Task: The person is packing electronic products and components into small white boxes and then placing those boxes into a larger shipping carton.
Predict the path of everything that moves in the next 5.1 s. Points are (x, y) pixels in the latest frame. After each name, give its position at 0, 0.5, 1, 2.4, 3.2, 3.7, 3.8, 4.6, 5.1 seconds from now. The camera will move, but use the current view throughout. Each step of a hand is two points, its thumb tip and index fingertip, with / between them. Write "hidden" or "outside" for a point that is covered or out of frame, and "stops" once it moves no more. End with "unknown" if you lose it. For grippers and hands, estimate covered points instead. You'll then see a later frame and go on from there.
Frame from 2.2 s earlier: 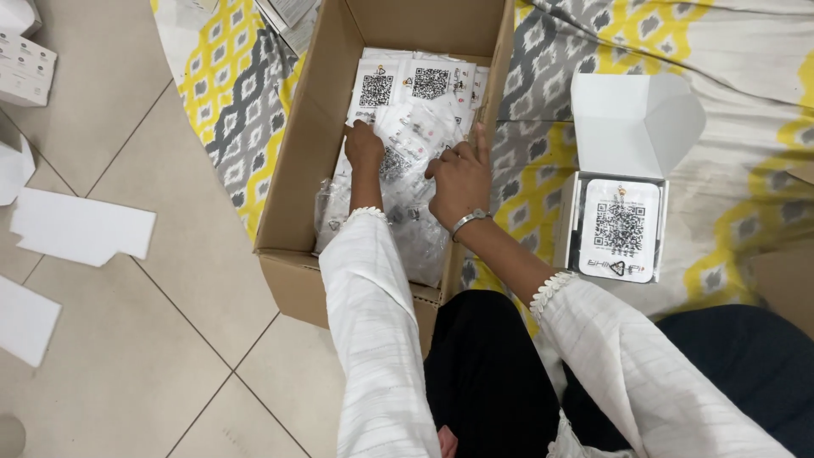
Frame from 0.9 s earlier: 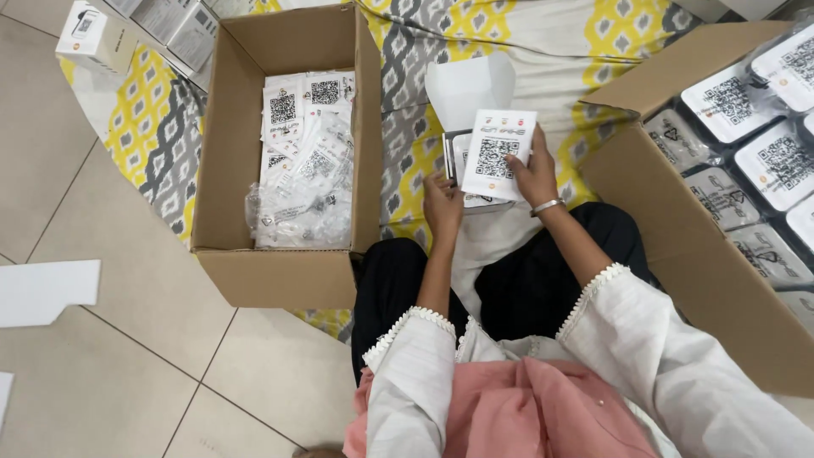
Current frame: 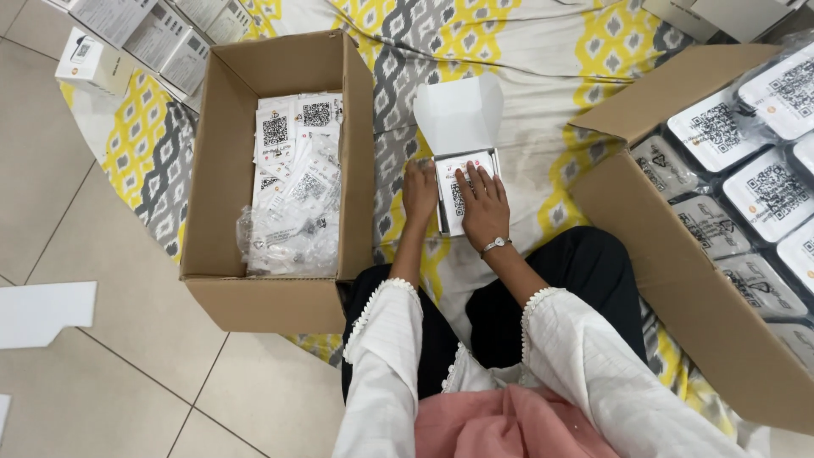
QR code card: (466, 191) (467, 192) (472, 209) hidden hidden hidden hidden hidden hidden
white product box with device: (468, 193) (468, 191) (475, 199) (468, 209) (473, 210) (470, 197) (471, 204) (525, 165) outside
left hand: (431, 165)/(412, 159) (414, 143)/(436, 139) (411, 177)/(426, 160) (454, 212)/(439, 198) (448, 176)/(453, 183) (453, 188)/(445, 172) (455, 200)/(438, 173) (523, 192)/(498, 135) outside
right hand: (473, 200)/(459, 170) (474, 202)/(460, 169) (525, 207)/(526, 196) (494, 187)/(502, 187) (484, 177)/(485, 185) (482, 185)/(490, 173) (483, 200)/(495, 167) (526, 205)/(568, 142) outside

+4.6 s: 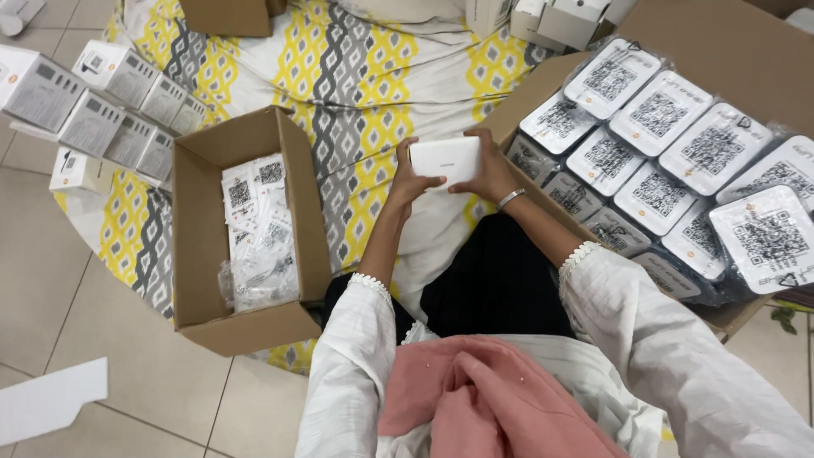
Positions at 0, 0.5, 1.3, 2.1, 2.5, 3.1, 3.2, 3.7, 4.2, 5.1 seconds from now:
white product box with device: (445, 162) outside outside outside hidden hidden hidden hidden hidden hidden
open white box with insert: hidden hidden (564, 1) outside (535, 0) (392, 133) (388, 122) (381, 133) (395, 172) (394, 154)
closed white product box: hidden outside outside outside outside outside outside outside (426, 53) (461, 104)
left hand: (446, 183)/(417, 142) outside outside (507, 51)/(500, 30) (466, 54)/(446, 40) (372, 138)/(353, 137) (370, 129)/(340, 116) (413, 114)/(411, 91) (403, 146)/(394, 125) (480, 134)/(441, 109)
right hand: (450, 193)/(470, 136) outside outside (546, 57)/(549, 32) (515, 61)/(507, 54) (397, 162)/(391, 165) (391, 149)/(389, 150) outside (459, 79)/(450, 42) (566, 36)/(575, 3)

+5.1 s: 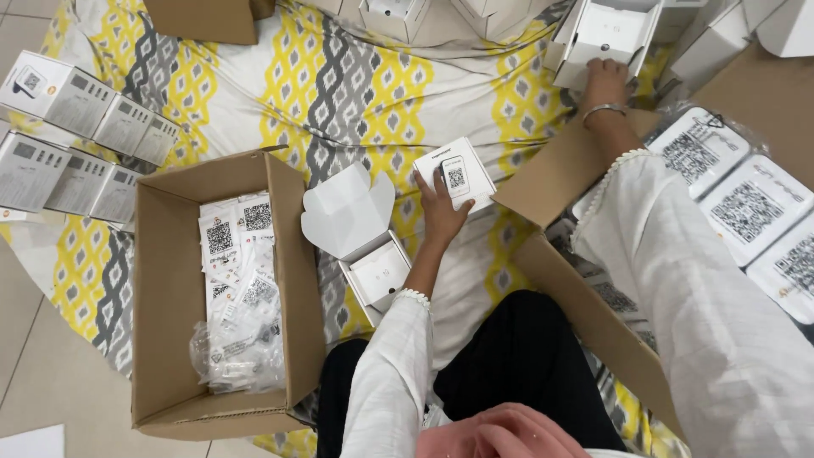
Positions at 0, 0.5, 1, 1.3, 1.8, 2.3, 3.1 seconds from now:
closed white product box: (454, 178) (453, 186) (458, 155) (571, 31) (619, 49) stops
open white box with insert: (607, 41) (413, 94) (300, 125) stops
open white box with insert: (393, 15) (393, 15) (393, 15) (393, 15) (393, 15) (376, 48) (312, 238)
open white box with insert: (499, 15) (499, 15) (499, 15) (499, 15) (442, 15) (458, 48) (400, 222)
left hand: (474, 202)/(433, 170) (471, 203)/(423, 176) (453, 160)/(421, 145) (543, 37)/(524, 14) (413, 81)/(405, 63) (386, 81)/(388, 75) (392, 220)/(393, 208)
right hand: (580, 97)/(595, 61) (434, 124)/(428, 118) (462, 132)/(462, 143) (559, 38)/(605, 19) (470, 47)/(464, 2) (483, 60)/(480, 53) (428, 134)/(426, 129)

